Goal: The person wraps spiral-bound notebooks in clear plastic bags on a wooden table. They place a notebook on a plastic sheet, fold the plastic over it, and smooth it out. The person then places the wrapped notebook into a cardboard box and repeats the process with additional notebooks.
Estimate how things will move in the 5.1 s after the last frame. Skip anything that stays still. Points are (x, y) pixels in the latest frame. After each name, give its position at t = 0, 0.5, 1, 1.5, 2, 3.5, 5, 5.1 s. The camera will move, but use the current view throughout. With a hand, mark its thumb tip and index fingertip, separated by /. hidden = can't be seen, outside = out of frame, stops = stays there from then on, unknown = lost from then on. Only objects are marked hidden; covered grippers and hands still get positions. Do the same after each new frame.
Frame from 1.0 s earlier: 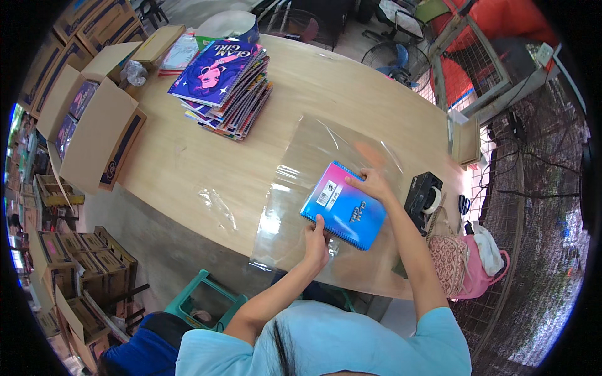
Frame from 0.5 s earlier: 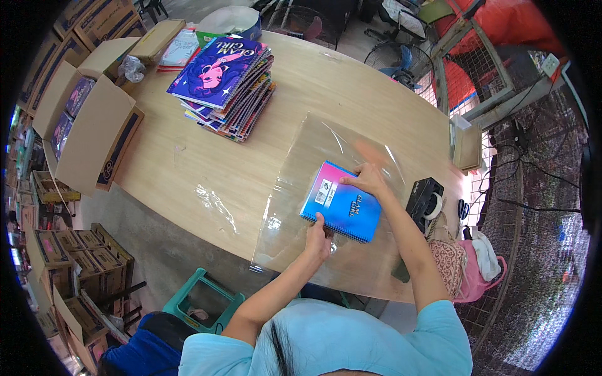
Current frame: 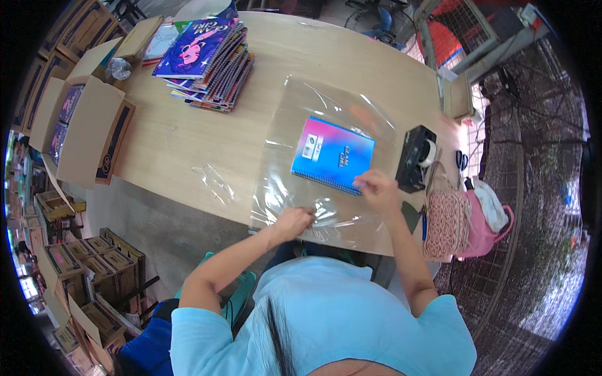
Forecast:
left hand: (307, 226)/(309, 223) (320, 198)/(311, 198) (309, 202)/(310, 194) (339, 210)/(350, 186) (341, 213)/(347, 182) (339, 213)/(344, 191) (336, 207)/(342, 181) (336, 206)/(343, 181)
right hand: (354, 186)/(356, 178) (324, 234)/(331, 209) (364, 209)/(365, 195) (393, 164)/(395, 163) (331, 120)/(339, 126) (348, 104)/(346, 101) (344, 99)/(342, 98) (346, 108)/(344, 105)

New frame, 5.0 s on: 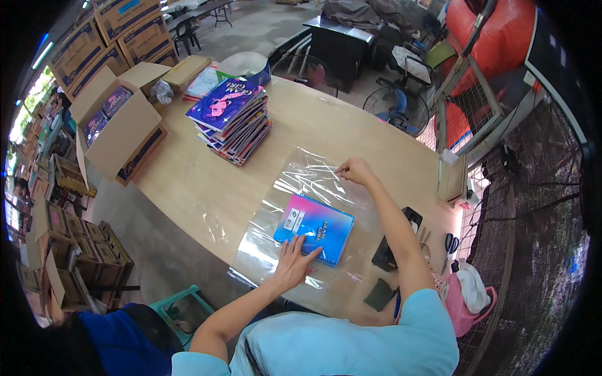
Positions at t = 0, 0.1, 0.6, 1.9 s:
right hand: (340, 175)/(339, 174) (338, 183)/(337, 180) (346, 163)/(345, 161) (319, 238)/(317, 235)

